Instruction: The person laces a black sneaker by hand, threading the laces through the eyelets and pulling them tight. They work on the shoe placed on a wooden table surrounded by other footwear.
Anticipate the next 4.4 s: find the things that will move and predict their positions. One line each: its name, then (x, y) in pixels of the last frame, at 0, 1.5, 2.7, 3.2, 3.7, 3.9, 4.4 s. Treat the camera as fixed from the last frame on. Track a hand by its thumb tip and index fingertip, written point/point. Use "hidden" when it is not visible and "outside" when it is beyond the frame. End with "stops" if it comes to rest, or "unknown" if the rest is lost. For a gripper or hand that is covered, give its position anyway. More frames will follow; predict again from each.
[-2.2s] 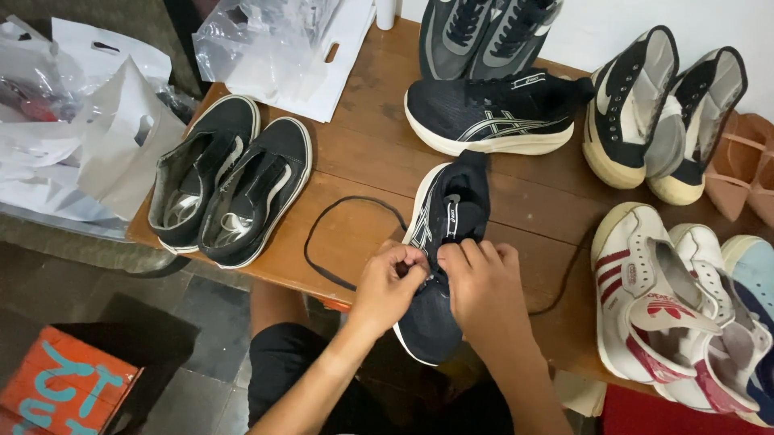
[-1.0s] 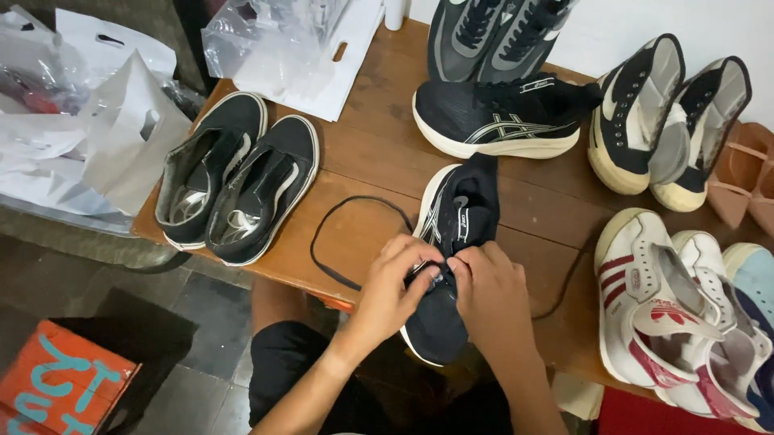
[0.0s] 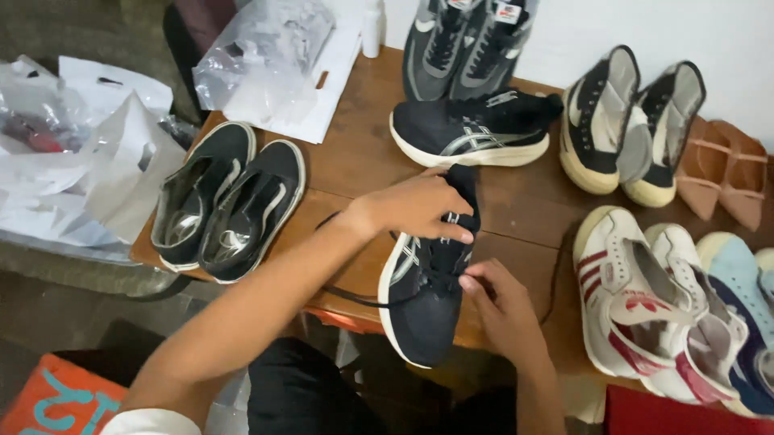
black shoelace: (417, 294) (422, 300) (426, 292) (428, 293) (428, 284) (432, 284) (435, 280)
left hand: (472, 241)/(445, 231) (486, 236)/(473, 233) (487, 233)/(461, 236) (489, 234)/(463, 240) (486, 223)/(473, 229) (487, 221)/(483, 225) (490, 239)/(471, 241)
right hand: (463, 278)/(463, 291) (439, 283)/(442, 280) (451, 283)/(448, 271) (468, 278)/(465, 283) (476, 288)/(475, 277) (463, 290)/(465, 282) (469, 279)/(463, 279)

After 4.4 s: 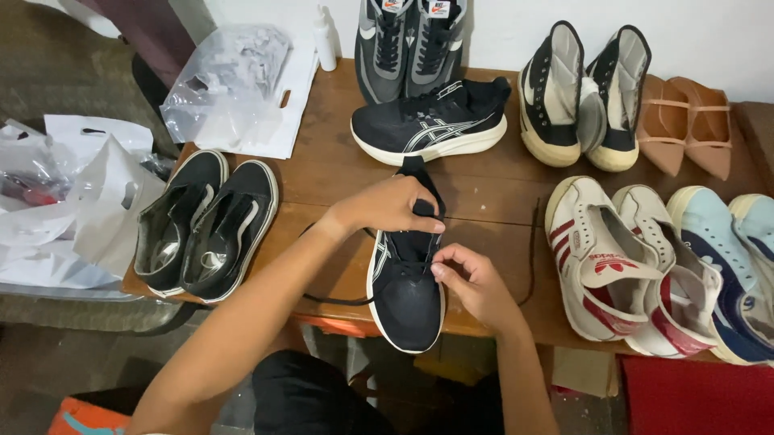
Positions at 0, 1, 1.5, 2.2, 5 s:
black shoelace: (404, 272) (407, 272) (409, 249) (372, 295) (500, 240)
left hand: (447, 224)/(432, 229) (444, 225)/(437, 225) (450, 218)/(462, 189) (335, 183)/(325, 160) (484, 256)/(487, 259)
right hand: (436, 266)/(432, 267) (440, 265)/(442, 262) (449, 195)/(461, 179) (404, 288)/(394, 288) (765, 198)/(753, 208)

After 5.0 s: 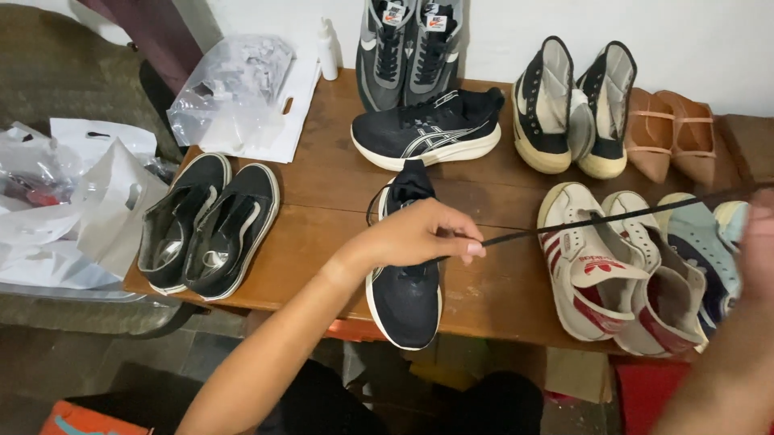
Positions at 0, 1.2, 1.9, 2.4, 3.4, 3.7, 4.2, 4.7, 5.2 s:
black shoelace: (496, 240) (478, 187) (438, 221) (399, 276) (423, 277) stops
left hand: (480, 252)/(483, 255) (467, 160)/(480, 171) (412, 200)/(422, 209) (340, 291)/(343, 306) (420, 271)/(423, 264) (421, 273)/(422, 263) (423, 272)/(425, 263) stops
right hand: (746, 202)/(735, 212) (498, 192)/(503, 159) (466, 252)/(470, 245) (472, 276)/(471, 268) (441, 261)/(442, 260) (440, 260)/(442, 260) (443, 262)/(447, 259) (437, 263)/(437, 259) (440, 264)/(437, 257)

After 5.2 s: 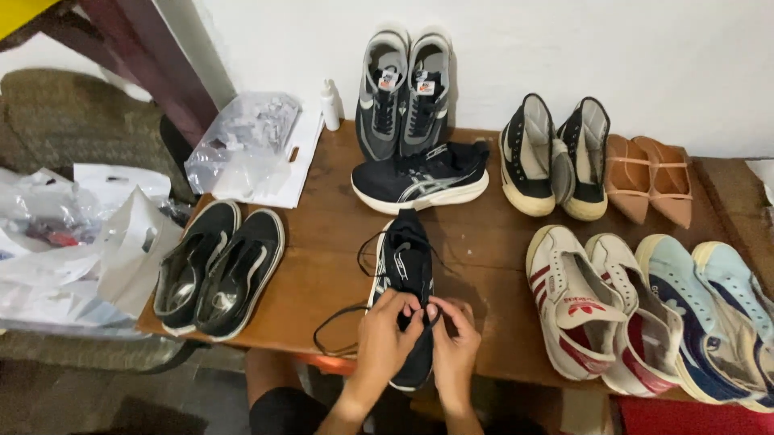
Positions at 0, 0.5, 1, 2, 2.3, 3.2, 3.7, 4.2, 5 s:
black shoelace: (418, 314) (421, 316) (415, 308) (469, 301) (455, 297) (357, 293) (321, 296) (279, 301) (282, 300)
left hand: (418, 312)/(419, 309) (413, 313)/(412, 312) (414, 305)/(415, 302) (399, 298)/(397, 297) (383, 295)/(381, 298) (240, 277)/(246, 278) (134, 286)/(137, 284) (51, 300)/(57, 301) (48, 297)/(54, 300)
right hand: (430, 306)/(428, 299) (435, 305)/(432, 303) (432, 308)/(428, 298) (559, 290)/(561, 289) (538, 274)/(539, 275) (464, 297)/(464, 297) (437, 311)/(433, 309) (424, 309)/(419, 303) (427, 305)/(425, 299)

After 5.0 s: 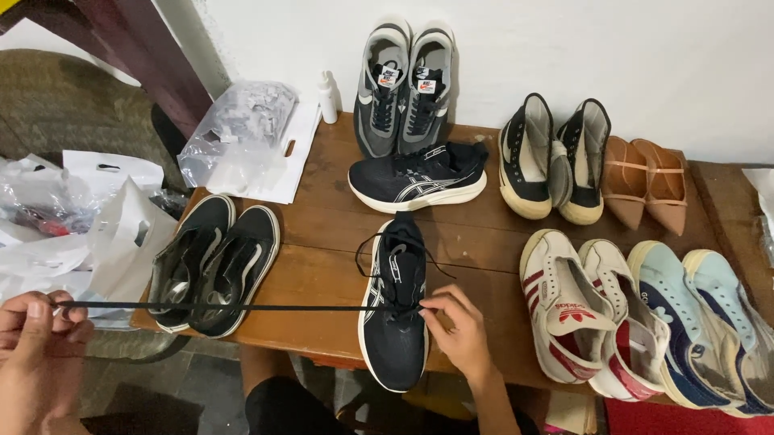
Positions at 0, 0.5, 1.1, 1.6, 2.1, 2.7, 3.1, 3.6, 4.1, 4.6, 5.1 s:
black running sneaker with white sole: (395, 303) (395, 303) (402, 302) (403, 304) (399, 302) (399, 303) (399, 305) (402, 305) (426, 299) stops
black shoelace: (278, 307) (306, 298) (412, 310) (415, 311) (413, 309) (409, 313) (401, 304) (406, 304) (425, 299) stops
left hand: (42, 303)/(47, 306) (141, 276)/(138, 276) (409, 308)/(415, 303) (412, 313)/(412, 310) (400, 308)/(406, 306) (399, 297)/(389, 300) (381, 295)/(376, 303) (396, 299)/(387, 300) (417, 288)/(409, 295) (434, 291)/(439, 245) (433, 282)/(405, 266)
right hand: (423, 311)/(421, 305) (427, 317)/(421, 308) (431, 318)/(423, 307) (428, 317)/(421, 307) (425, 313)/(421, 307) (423, 316)/(420, 309) (423, 316)/(418, 306) (400, 336)/(429, 298) (444, 313)/(452, 296) (433, 288)/(437, 242) (444, 277)/(450, 255)

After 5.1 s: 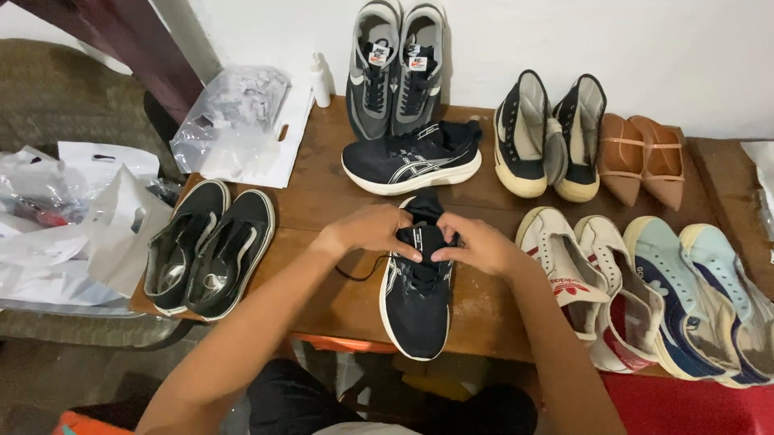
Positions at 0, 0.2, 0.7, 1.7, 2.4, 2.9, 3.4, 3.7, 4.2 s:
black shoelace: (417, 275) (417, 275) (417, 275) (402, 268) (399, 279) (391, 280) (393, 273) (395, 272) (393, 266)
left hand: (424, 260)/(396, 245) (422, 266)/(403, 246) (405, 257)/(401, 231) (396, 275)/(389, 270) (383, 283)/(386, 286) (381, 285)/(383, 293) (388, 264)/(388, 267) (391, 268)/(388, 271) (392, 284)/(385, 272)
right hand: (435, 255)/(441, 233) (433, 260)/(440, 233) (449, 267)/(459, 246) (440, 279)/(435, 274) (438, 286)/(434, 280) (428, 289)/(421, 277) (422, 286)/(420, 280) (417, 280)/(410, 266) (413, 252)/(409, 240)

